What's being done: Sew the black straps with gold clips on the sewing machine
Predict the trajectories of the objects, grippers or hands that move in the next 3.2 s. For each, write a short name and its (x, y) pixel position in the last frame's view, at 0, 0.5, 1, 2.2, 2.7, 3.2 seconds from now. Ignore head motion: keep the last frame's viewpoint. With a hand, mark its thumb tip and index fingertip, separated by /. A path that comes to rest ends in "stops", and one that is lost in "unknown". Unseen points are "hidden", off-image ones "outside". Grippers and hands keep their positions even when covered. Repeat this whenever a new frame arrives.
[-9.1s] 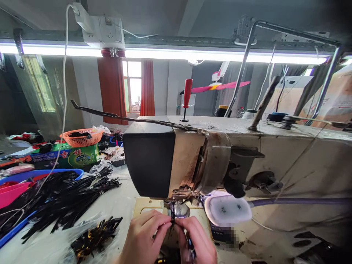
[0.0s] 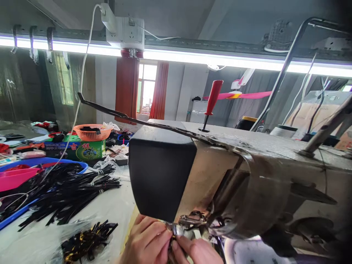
black strap with gold clip: (171, 242) (170, 242) (171, 229) (174, 228) (176, 231) (175, 228)
left hand: (177, 233)/(187, 236) (175, 230)/(185, 234) (183, 219)/(190, 215) (188, 232)/(192, 231) (196, 235)/(195, 224) (197, 229)/(196, 222)

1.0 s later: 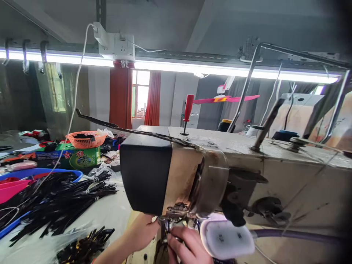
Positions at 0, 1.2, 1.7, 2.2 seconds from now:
left hand: (177, 217)/(184, 214) (181, 229)/(186, 228) (188, 230)/(188, 220) (188, 224)/(189, 219)

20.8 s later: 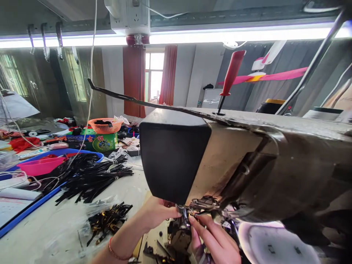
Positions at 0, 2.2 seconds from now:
left hand: (206, 214)/(206, 206) (170, 212)/(179, 209)

